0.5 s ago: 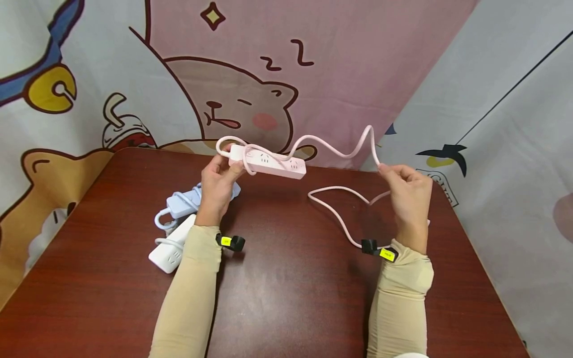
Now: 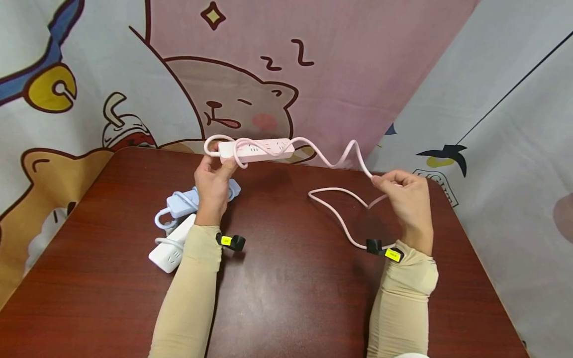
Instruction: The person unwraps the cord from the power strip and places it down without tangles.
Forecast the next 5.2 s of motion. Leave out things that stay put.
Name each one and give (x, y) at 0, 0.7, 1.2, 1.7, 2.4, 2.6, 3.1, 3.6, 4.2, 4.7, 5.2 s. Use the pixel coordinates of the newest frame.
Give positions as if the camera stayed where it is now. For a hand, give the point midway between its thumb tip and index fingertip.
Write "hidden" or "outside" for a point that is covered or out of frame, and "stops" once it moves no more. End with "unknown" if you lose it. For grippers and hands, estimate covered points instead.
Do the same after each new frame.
pink power strip with cord: (257, 150) (240, 138) (256, 139) (262, 149) (258, 189) (263, 194) (279, 218) (281, 226) (287, 232) (292, 230) (291, 247)
left hand: (237, 151) (220, 145) (224, 143) (228, 144) (243, 151) (249, 156) (271, 179) (278, 188) (282, 196) (282, 192) (278, 183)
right hand: (382, 182) (391, 203) (403, 204) (408, 197) (427, 185) (428, 187) (427, 199) (421, 204) (416, 204) (418, 200) (413, 187)

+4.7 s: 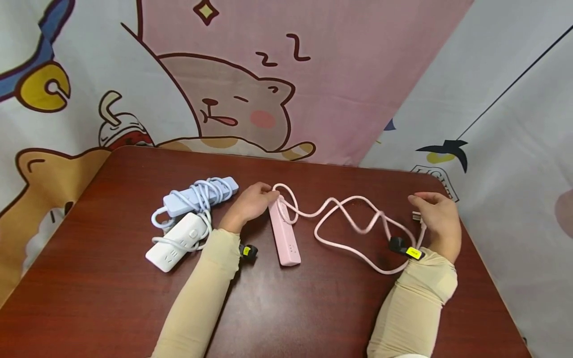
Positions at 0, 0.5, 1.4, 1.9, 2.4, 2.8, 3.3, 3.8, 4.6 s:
pink power strip with cord: (284, 231) (280, 249) stops
light blue power strip with cord: (201, 196) (201, 196) (201, 196) (201, 196) (199, 195) (197, 194) (197, 190) (204, 170) (239, 160)
left hand: (280, 190) (276, 181) (181, 163) (176, 190) (179, 202) (178, 202) (176, 196) (180, 179) (212, 164)
right hand: (418, 197) (412, 184) (277, 161) (246, 179) (237, 180) (233, 188) (232, 187) (238, 166) (281, 156)

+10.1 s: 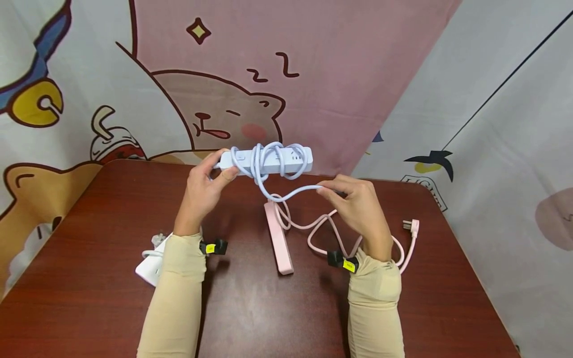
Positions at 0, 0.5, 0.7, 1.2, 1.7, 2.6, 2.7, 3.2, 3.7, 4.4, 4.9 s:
light blue power strip with cord: (268, 160) (269, 163) (272, 166) (279, 182) (284, 188) (280, 186) (279, 185) (274, 176) (269, 169) (267, 164) (266, 164)
left hand: (241, 160) (244, 162) (247, 164) (255, 174) (258, 177) (253, 174) (251, 172) (246, 168) (240, 162) stops
right hand: (324, 190) (329, 186) (334, 180) (349, 168) (363, 162) (366, 164) (365, 166) (365, 169) (377, 179) (385, 198) (366, 184)

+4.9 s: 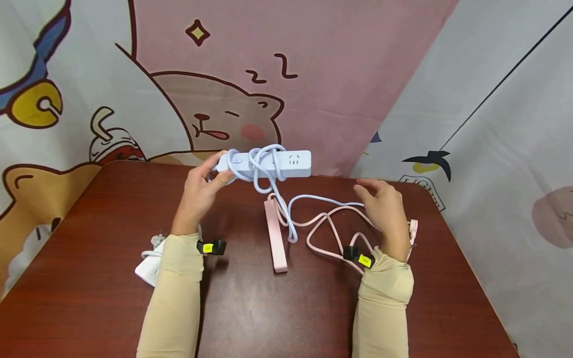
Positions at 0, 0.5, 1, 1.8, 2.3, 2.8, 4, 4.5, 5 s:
light blue power strip with cord: (265, 164) (265, 164) (264, 164) (267, 169) (274, 179) (272, 179) (259, 160) stops
left hand: (238, 162) (238, 162) (237, 162) (242, 165) (248, 171) (244, 171) (232, 159) stops
right hand: (364, 184) (297, 200) (281, 209) (316, 176) (340, 166) (338, 169) (328, 187) (324, 195) (318, 205)

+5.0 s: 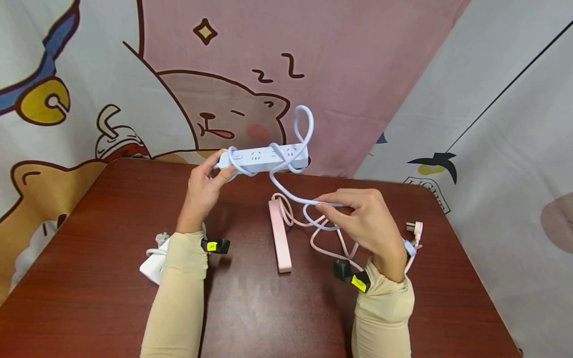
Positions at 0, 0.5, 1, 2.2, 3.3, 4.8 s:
light blue power strip with cord: (264, 158) (268, 164) (278, 179) (274, 179) (265, 160) (265, 162)
left hand: (239, 159) (243, 162) (254, 172) (249, 171) (240, 161) (242, 162)
right hand: (324, 205) (332, 199) (348, 182) (402, 167) (403, 206) (315, 194)

